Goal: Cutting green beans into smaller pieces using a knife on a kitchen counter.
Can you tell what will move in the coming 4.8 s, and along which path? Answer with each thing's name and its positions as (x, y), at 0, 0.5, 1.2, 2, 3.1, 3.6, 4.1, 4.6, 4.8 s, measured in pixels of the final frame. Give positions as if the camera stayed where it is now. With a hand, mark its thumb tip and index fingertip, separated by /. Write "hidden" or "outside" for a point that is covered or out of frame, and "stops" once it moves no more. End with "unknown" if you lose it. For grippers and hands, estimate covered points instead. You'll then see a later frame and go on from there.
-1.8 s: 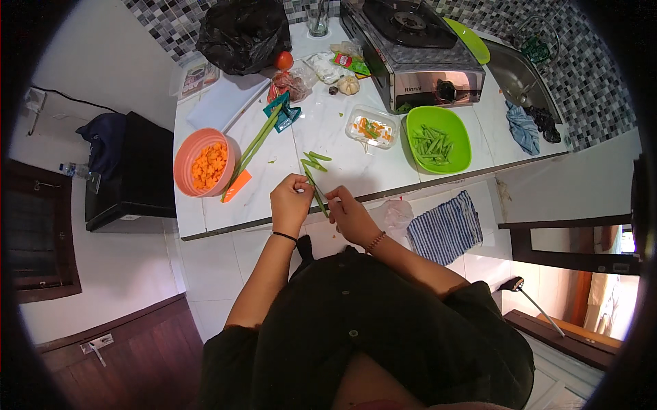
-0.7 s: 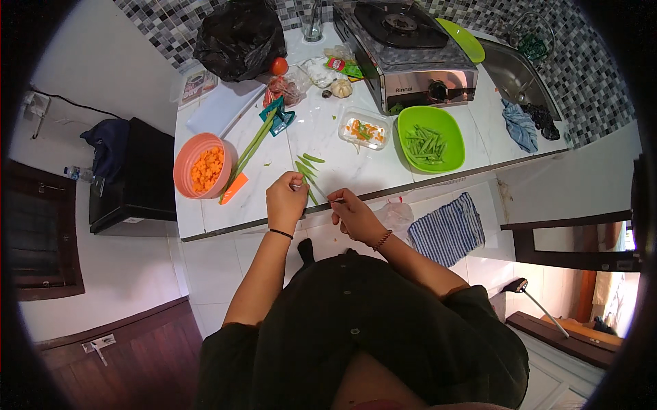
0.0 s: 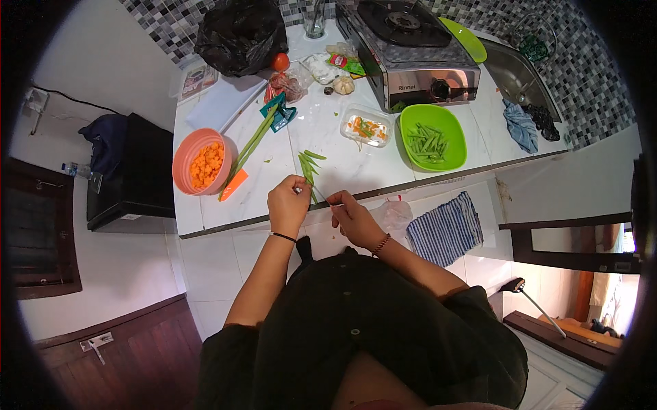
orange-handled knife: (324, 200) (322, 200) (322, 201) (321, 203) (321, 204) (334, 190) (308, 150) stops
long green bean: (311, 187) (312, 188) (311, 186) (305, 185) (307, 182) (301, 176) hidden hidden hidden
left hand: (307, 184)/(303, 181) (308, 185)/(304, 181) (307, 185)/(303, 181) (302, 188)/(300, 184) (304, 187)/(302, 183) (298, 180)/(296, 171) (310, 180)/(299, 162) (308, 179)/(302, 159) (309, 180)/(304, 160)
right hand: (334, 209)/(330, 204) (329, 208)/(327, 203) (331, 211)/(330, 208) (330, 213)/(327, 209) (326, 213)/(326, 211) (334, 196)/(332, 186) (323, 165)/(322, 159) (314, 167)/(315, 163) (315, 169)/(315, 162)

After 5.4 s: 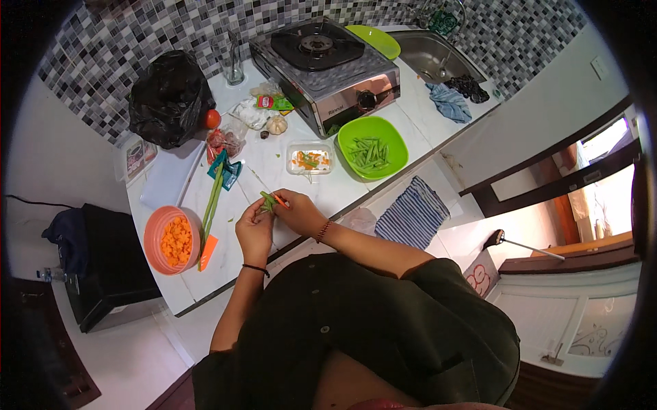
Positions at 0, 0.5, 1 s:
orange-handled knife: (270, 192) (362, 141) (420, 110)
bunch of green bean pieces: (267, 202) (359, 152) (371, 149)
left hand: (270, 212)/(265, 199) (358, 162)/(351, 145) (273, 214)/(263, 216)
right hand: (274, 206)/(271, 199) (367, 152)/(364, 142) (418, 125)/(414, 114)

